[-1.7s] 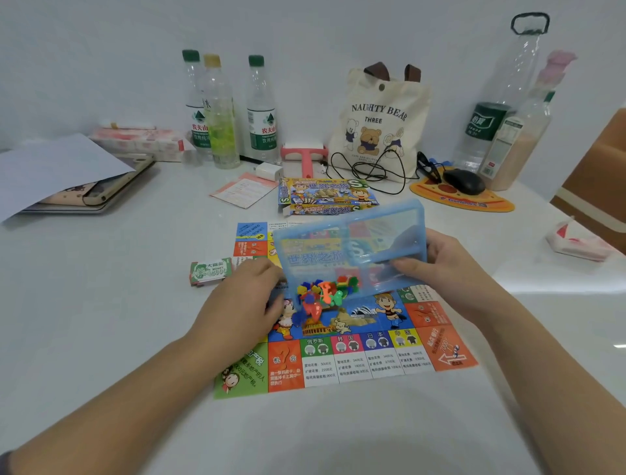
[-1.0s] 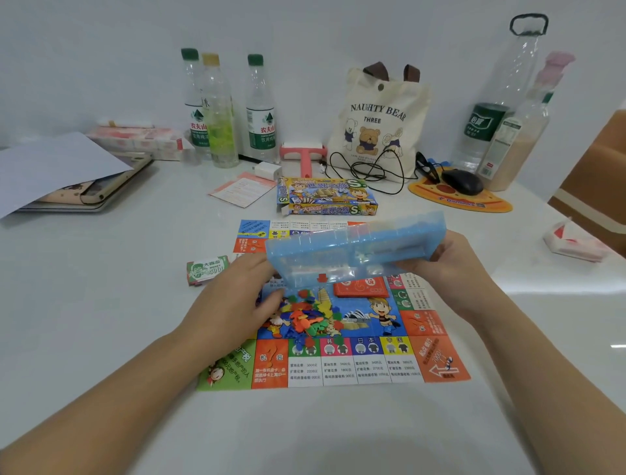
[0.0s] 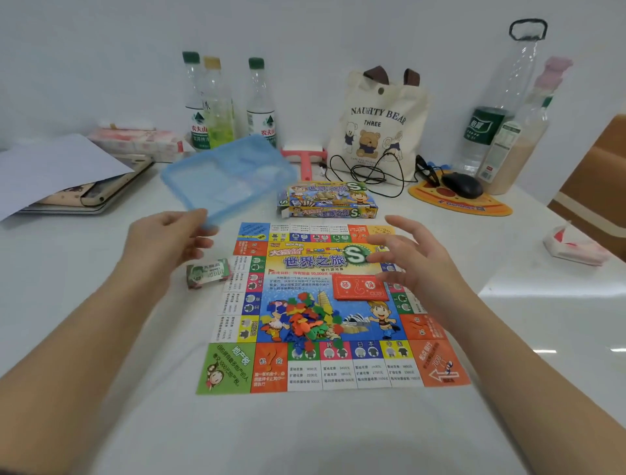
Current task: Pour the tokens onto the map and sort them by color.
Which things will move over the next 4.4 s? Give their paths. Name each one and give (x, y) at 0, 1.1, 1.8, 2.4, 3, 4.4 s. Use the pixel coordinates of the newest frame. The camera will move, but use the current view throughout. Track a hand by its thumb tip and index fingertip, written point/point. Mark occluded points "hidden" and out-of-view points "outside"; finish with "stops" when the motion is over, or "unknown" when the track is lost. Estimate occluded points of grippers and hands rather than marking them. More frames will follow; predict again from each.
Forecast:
translucent blue plastic tray: (230, 179) (228, 201) stops
red pawn: (298, 323) hidden hidden (301, 292) (297, 275) (422, 333)
orange pawn: (313, 322) (313, 322) (313, 322) (308, 328) (333, 296) (449, 339)
left hand: (204, 210)/(204, 219) (317, 315)/(309, 312) (312, 306)/(316, 307) (302, 279)/(296, 289) (290, 271)/(292, 277) (428, 332)/(418, 335)
right hand: (385, 235)/(385, 215) (345, 288)/(338, 284) (326, 314)/(320, 309) (316, 325)/(309, 322) (344, 298)/(338, 297) (440, 346)/(439, 341)

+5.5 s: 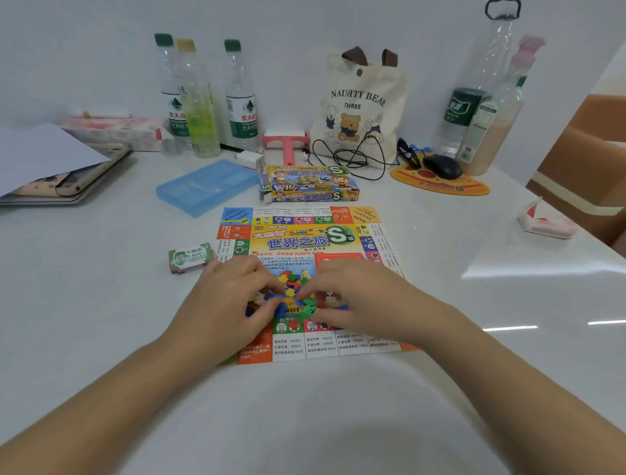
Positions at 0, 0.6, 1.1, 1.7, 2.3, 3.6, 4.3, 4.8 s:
pile of small colored tokens: (291, 291) (291, 291) (291, 291) (291, 291) (291, 291) (291, 291) (297, 295) (315, 303)
green pawn: (309, 308) (318, 291) (327, 277) (328, 284) (404, 306) (430, 325) (430, 325) hidden
blue pawn: hidden hidden hidden (287, 281) (366, 302) (407, 326) hidden hidden
left hand: (282, 296)/(284, 293) (284, 303)/(279, 303) (270, 269)/(272, 278) (289, 291)/(285, 288) (364, 306)/(362, 313) (391, 316)/(382, 318) (288, 289)/(290, 264) (303, 299)/(320, 280)
right hand: (304, 312)/(291, 295) (297, 316)/(295, 306) (311, 281)/(320, 278) (327, 289)/(322, 284) (405, 302)/(399, 300) (424, 323)/(432, 312) (327, 299)/(300, 280) (348, 289)/(319, 246)

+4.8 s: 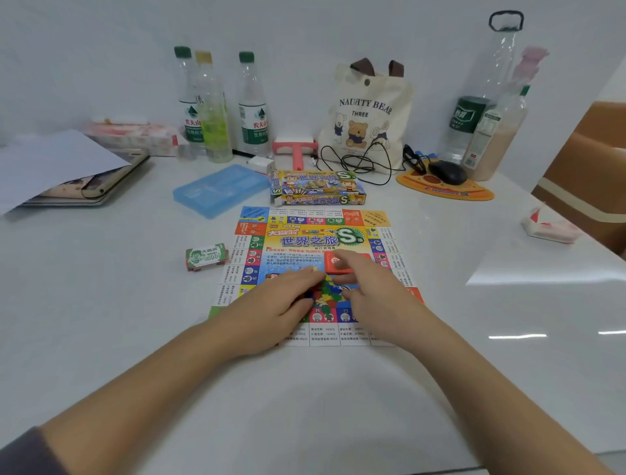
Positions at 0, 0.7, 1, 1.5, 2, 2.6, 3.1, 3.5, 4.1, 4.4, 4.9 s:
pile of small colored tokens: (326, 296) (329, 304) (325, 303) (340, 320) (331, 310) (332, 340) (320, 349) (327, 351) (323, 352) (330, 351) (341, 349)
left hand: (313, 295)/(328, 278) (314, 301)/(345, 286) (305, 294)/(332, 279) (327, 313)/(359, 300) (313, 300)/(350, 293) (312, 331)/(355, 326) (299, 307)/(340, 298) (305, 336)/(352, 330) (288, 357)/(310, 314) (316, 350)/(333, 301) (339, 347)/(356, 302)
right hand: (355, 287)/(328, 246) (361, 289)/(334, 234) (355, 281)/(334, 234) (354, 282)/(336, 255) (361, 273)/(338, 257) (358, 278)/(336, 265) (355, 277)/(336, 265) (353, 273)/(336, 262) (351, 273)/(335, 263) (351, 271)/(335, 264) (349, 259)/(336, 265)

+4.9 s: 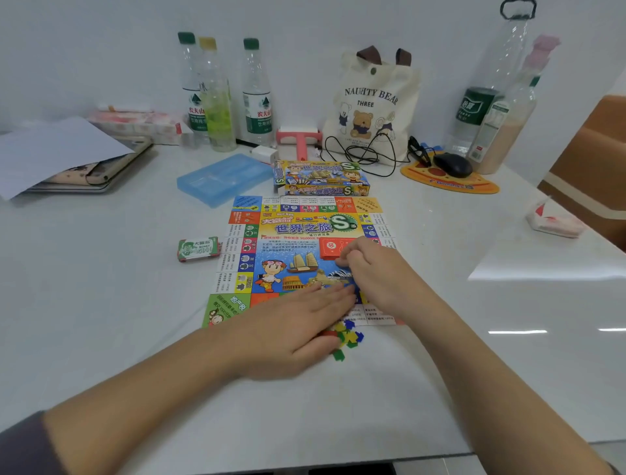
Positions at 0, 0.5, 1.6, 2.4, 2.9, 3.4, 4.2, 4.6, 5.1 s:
pile of small colored tokens: (343, 337) (345, 353) (314, 357) stops
left hand: (341, 335)/(359, 291) (332, 357)/(357, 328) (285, 347)/(313, 308) (251, 364)/(296, 349) (223, 364)/(281, 336) (226, 355)/(268, 350) (265, 349)/(293, 344) (266, 355)/(289, 352) (249, 337)/(280, 328)
right hand: (352, 249)/(340, 255) (348, 246)/(339, 262) (342, 247)/(331, 254) (353, 334)/(314, 329) (354, 345)/(313, 340) (354, 338)/(309, 330) (365, 331)/(327, 329) (364, 329)/(330, 331) (345, 353)/(300, 347)

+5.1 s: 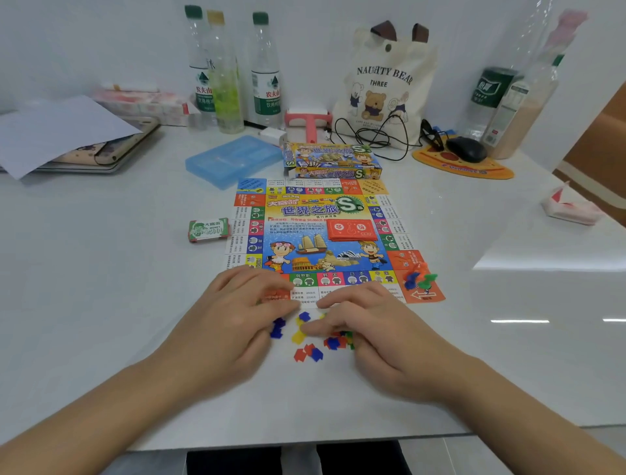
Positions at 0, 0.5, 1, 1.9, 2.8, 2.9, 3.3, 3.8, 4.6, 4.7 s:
left hand: (262, 317)/(292, 309) (275, 315)/(289, 324) (260, 327)/(290, 321) (258, 374)/(301, 347) (247, 351)/(290, 327) (250, 362)/(297, 338) (270, 364)/(312, 336) (226, 350)/(265, 340) (208, 325)/(246, 308) (218, 325)/(256, 308)
right hand: (359, 334)/(314, 327) (353, 334)/(312, 327) (363, 324)/(326, 326) (376, 360)/(327, 347) (372, 353)/(320, 343) (384, 346)/(337, 340) (382, 370)/(332, 358) (369, 375)/(313, 359) (317, 367)/(269, 342) (344, 347)/(293, 321)

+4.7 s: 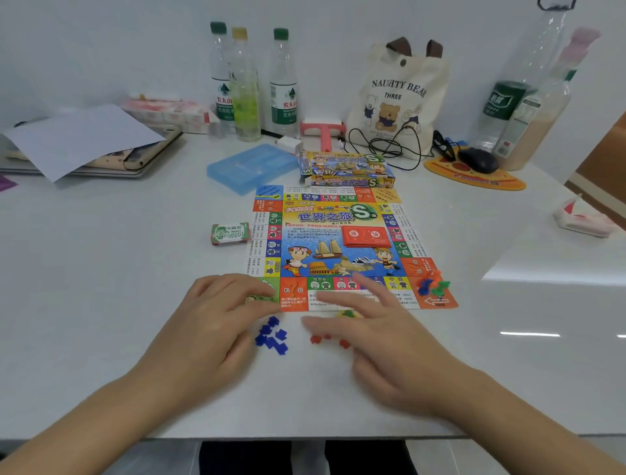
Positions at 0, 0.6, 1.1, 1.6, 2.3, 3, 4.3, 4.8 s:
left hand: (242, 324)/(276, 309) (307, 349)/(338, 325) (311, 348)/(339, 325) (312, 348)/(340, 326) (339, 362)/(367, 336) (348, 357)/(371, 334) (312, 347)/(341, 325) (302, 362)/(331, 339)
right hand: (361, 348)/(312, 322) (409, 330)/(366, 321) (416, 329)/(372, 319) (437, 339)/(394, 328) (445, 353)/(395, 340) (449, 346)/(404, 330) (460, 362)/(406, 335) (463, 394)/(398, 368)

